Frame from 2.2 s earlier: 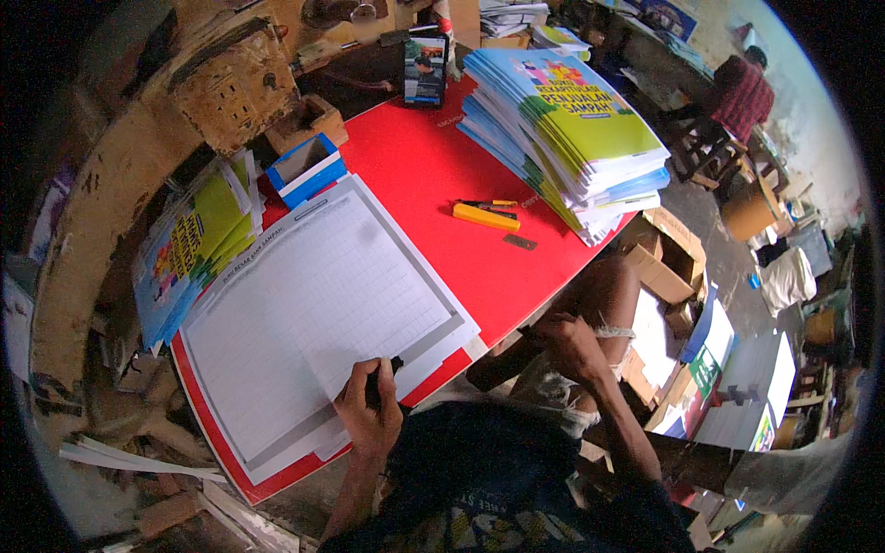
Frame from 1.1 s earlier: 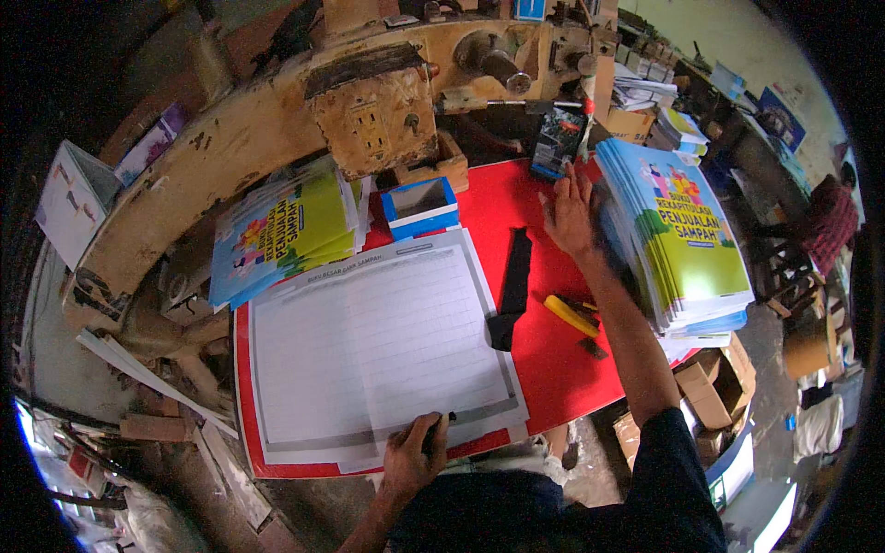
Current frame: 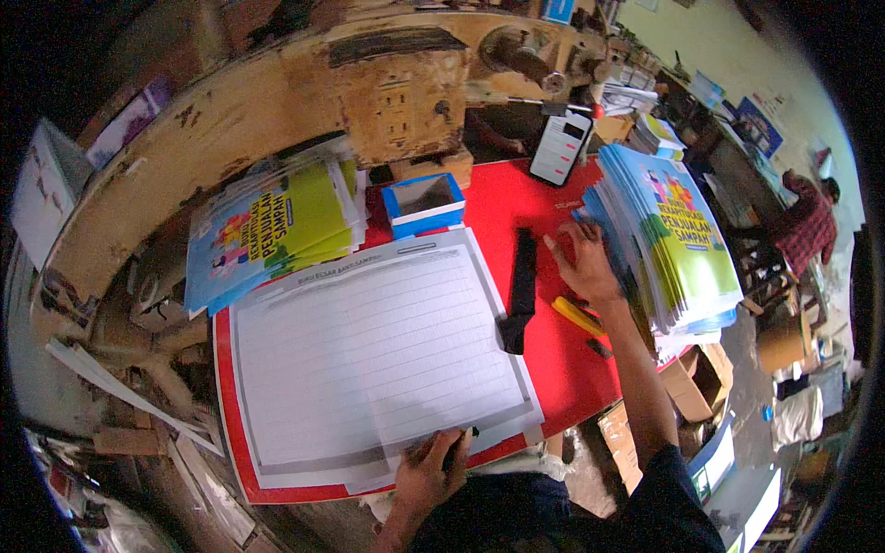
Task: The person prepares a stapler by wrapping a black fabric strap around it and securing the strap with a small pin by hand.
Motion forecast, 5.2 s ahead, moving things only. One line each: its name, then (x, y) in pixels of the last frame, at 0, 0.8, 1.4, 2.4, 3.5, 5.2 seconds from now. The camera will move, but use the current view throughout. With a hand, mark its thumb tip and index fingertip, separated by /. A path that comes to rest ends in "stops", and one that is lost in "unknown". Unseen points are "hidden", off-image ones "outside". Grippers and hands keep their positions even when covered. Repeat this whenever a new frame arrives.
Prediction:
yellow stapler: (578, 317) (492, 377) (490, 385) (490, 385) (490, 385) (509, 450)
black fabric strap: (455, 448) (473, 448) (470, 453) (476, 448) (468, 450) (540, 428)
left hand: (463, 439)/(457, 433) (461, 436)/(458, 432) (466, 438)/(461, 429) (472, 443)/(469, 431) (469, 449)/(463, 442) (518, 451)/(513, 430)
right hand: (552, 243)/(562, 232) (495, 387)/(505, 358) (540, 198)/(560, 186) (563, 170)/(584, 148) (533, 346)/(535, 309) (531, 437)/(525, 427)

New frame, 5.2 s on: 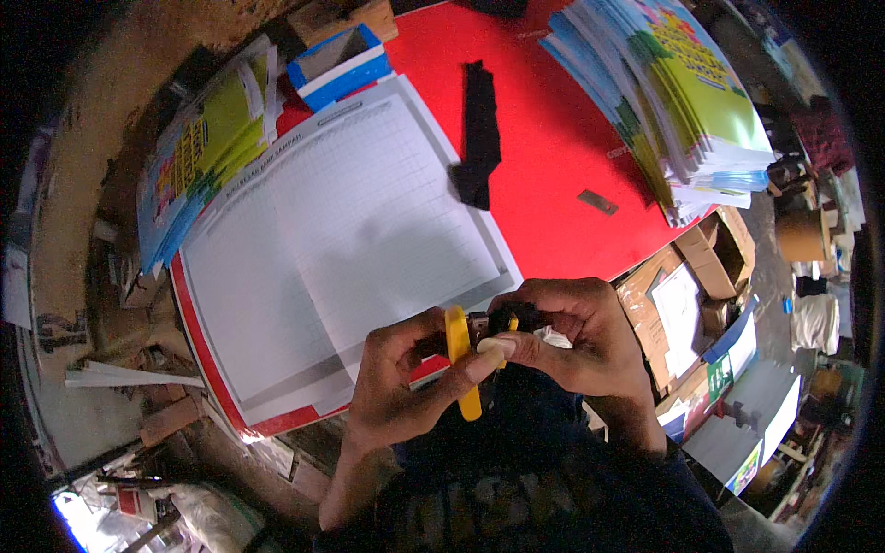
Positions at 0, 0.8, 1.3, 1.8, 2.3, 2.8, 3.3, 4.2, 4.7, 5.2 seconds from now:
yellow stapler: (470, 357) (479, 368) (449, 352) (460, 356) (462, 351) (466, 350) (491, 372) (541, 378) (530, 373) (471, 316)
black fabric strap: (514, 321) (522, 360) (543, 312) (512, 332) (513, 331) (504, 338) (528, 341) (536, 361) (531, 342) (505, 328)
left hand: (482, 357)/(478, 324) (493, 381)/(481, 344) (449, 357)/(429, 320) (456, 352)/(443, 324) (474, 354)/(449, 317) (482, 363)/(459, 311) (508, 399)/(501, 325) (506, 411)/(496, 374) (509, 393)/(497, 338) (492, 354)/(477, 325)
right hand: (500, 336)/(494, 319) (505, 380)/(511, 334) (541, 329)/(539, 294) (519, 354)/(514, 304) (517, 354)/(518, 297) (508, 359)/(517, 297) (512, 367)/(506, 329) (544, 362)/(538, 327) (541, 357)/(547, 329) (522, 354)/(525, 318)

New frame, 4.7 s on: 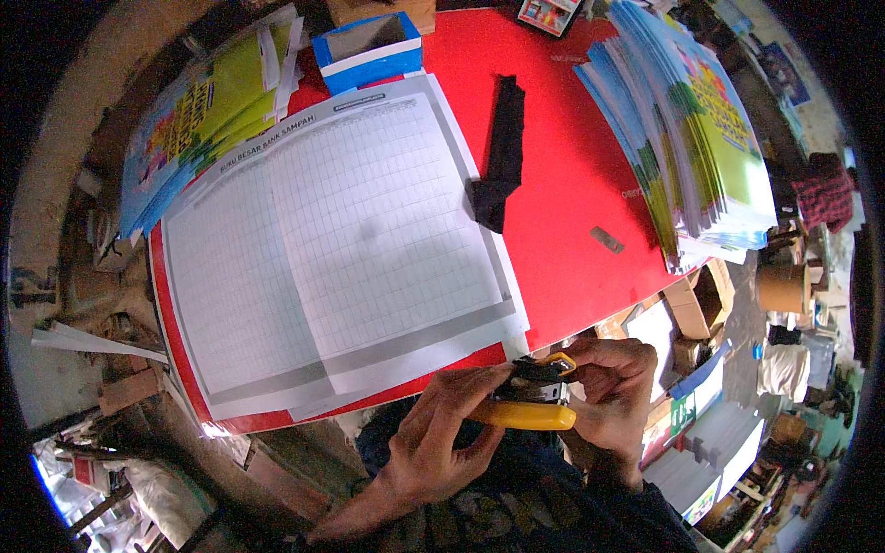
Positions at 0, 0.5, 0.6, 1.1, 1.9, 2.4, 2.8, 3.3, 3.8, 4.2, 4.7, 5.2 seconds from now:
yellow stapler: (528, 404) (475, 339) (463, 339) (453, 351) (514, 404) (523, 422) (526, 423) (471, 375) (474, 370) (434, 336) (432, 337) (403, 336)
black fabric strap: (534, 373) (510, 356) (505, 358) (498, 377) (501, 372) (512, 380) (493, 355) (574, 350) (576, 351) (475, 390) (490, 376) (470, 366)
left hand: (501, 420)/(502, 367) (492, 381)/(478, 349) (492, 378)/(487, 350) (467, 392)/(490, 377) (508, 427)/(489, 383) (526, 447)/(518, 406) (500, 434)/(497, 405) (490, 394)/(466, 371) (483, 387)/(467, 363) (444, 374)/(435, 351) (431, 377)/(441, 351) (433, 380)/(428, 351)
right hand: (543, 390)/(552, 363) (524, 385)/(531, 349) (524, 383)/(530, 355) (522, 387)/(522, 362) (532, 372)/(517, 354) (542, 385)/(528, 374) (505, 402)/(491, 337) (564, 379)/(608, 334) (574, 404)/(609, 373) (525, 477)/(518, 463) (534, 419)/(527, 404) (640, 327)/(638, 318)

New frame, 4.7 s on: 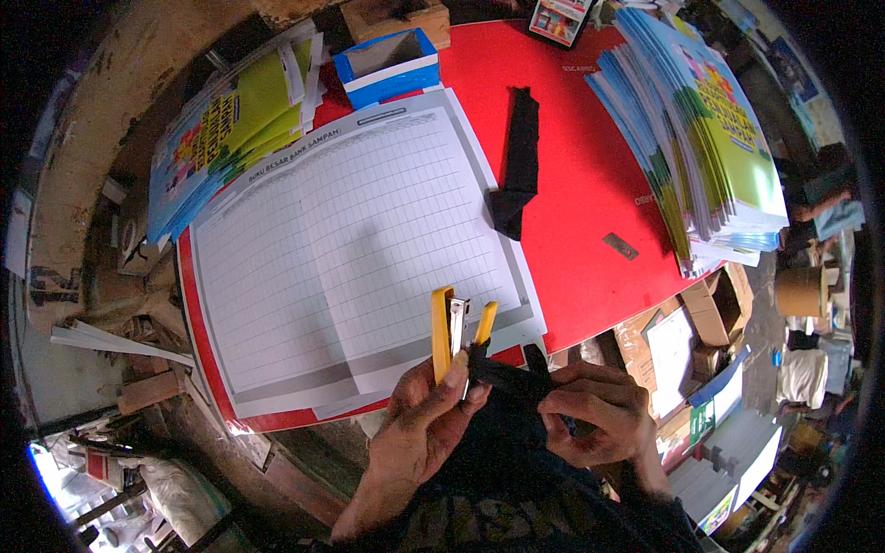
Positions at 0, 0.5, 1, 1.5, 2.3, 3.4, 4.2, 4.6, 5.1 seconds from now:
yellow stapler: (454, 339) (427, 337) (454, 352) (468, 350) (509, 378) (527, 389) (527, 400) (529, 390) (424, 327)
black fabric strap: (509, 376) (489, 365) (483, 370) (494, 376) (523, 387) (517, 353) (513, 362) (518, 358) (429, 341)
left hand: (452, 376)/(463, 352) (454, 378)/(449, 351) (477, 382)/(457, 365) (473, 389)/(487, 357) (507, 410)/(483, 388) (500, 390)/(491, 376) (521, 411)/(507, 394) (503, 403)/(495, 372) (430, 365)/(442, 334)
right hand: (551, 419)/(544, 404) (653, 328)/(652, 320) (507, 398)/(495, 360) (524, 361)/(522, 343) (536, 340)/(525, 332) (531, 331)/(517, 322) (535, 355)/(507, 342) (519, 423)/(500, 393) (564, 441)/(555, 414)

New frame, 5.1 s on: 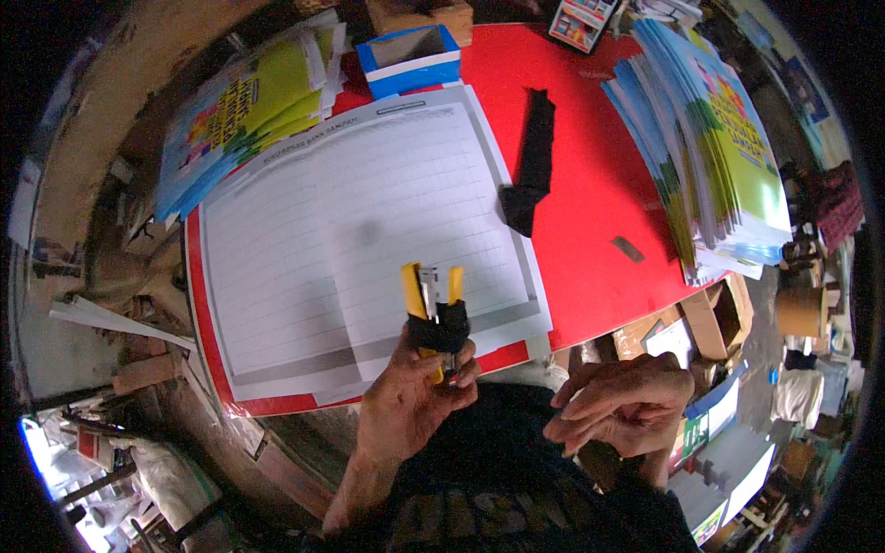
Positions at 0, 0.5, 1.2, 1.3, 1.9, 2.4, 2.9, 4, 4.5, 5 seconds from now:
yellow stapler: (434, 315) (448, 319) (436, 324) (439, 323) (445, 324) (426, 324) (426, 346) (427, 363) (414, 357) (441, 361)
black fabric strap: (438, 329) (445, 342) (464, 364) (465, 359) (468, 340) (464, 344) (456, 366) (453, 372) stops
left hand: (439, 352)/(451, 324) (460, 362)/(449, 334) (454, 365)/(451, 337) (455, 368)/(459, 338) (409, 335)/(460, 334) (406, 341)/(442, 315) (398, 344)/(433, 309) (390, 335)/(447, 349) (423, 336)/(443, 348) (418, 329)/(464, 338)
right hand: (568, 433)/(562, 404) (497, 357)/(490, 311) (545, 402)/(554, 386) (553, 391)/(564, 376) (562, 341)/(566, 341) (559, 344)/(562, 337) (560, 351)/(551, 338) (539, 323)/(545, 318) (518, 337)/(525, 331) (522, 343)/(528, 338)

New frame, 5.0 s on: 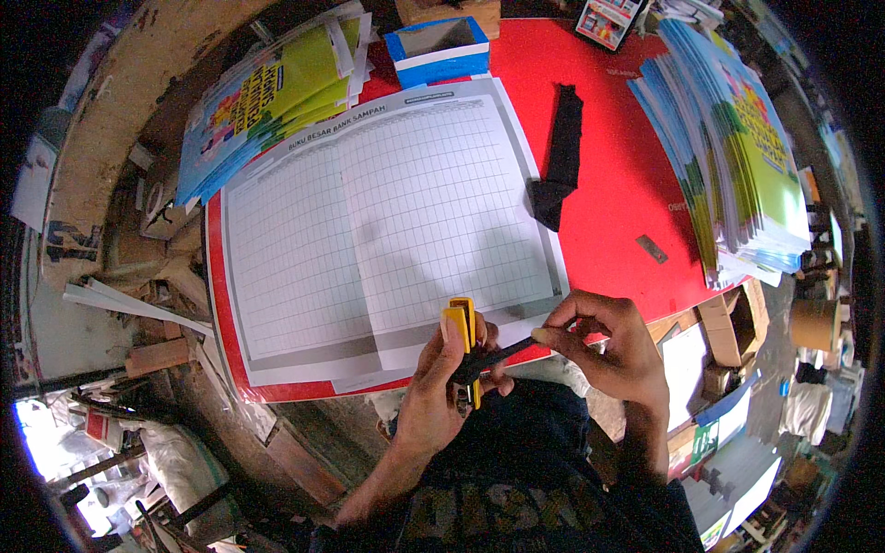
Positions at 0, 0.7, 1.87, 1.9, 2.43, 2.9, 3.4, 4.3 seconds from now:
yellow stapler: (463, 353) (451, 337) (472, 362) (470, 358) (448, 371) (468, 361) (456, 379) (398, 352)
black fabric strap: (476, 365) (471, 361) (479, 381) (477, 378) (482, 368) (487, 379) (484, 384) (417, 354)
left hand: (441, 319)/(487, 330) (448, 327)/(454, 287) (425, 327)/(482, 325) (426, 324)/(480, 324) (503, 395)/(470, 352) (503, 395)/(478, 337) (498, 402)/(481, 354) (426, 350)/(410, 335)
right hand: (545, 338)/(551, 333) (553, 418)/(568, 410) (520, 356)/(515, 355) (519, 355)/(514, 354) (504, 370)/(501, 365) (509, 378)/(507, 367) (500, 380)/(519, 354) (599, 57)/(617, 45)

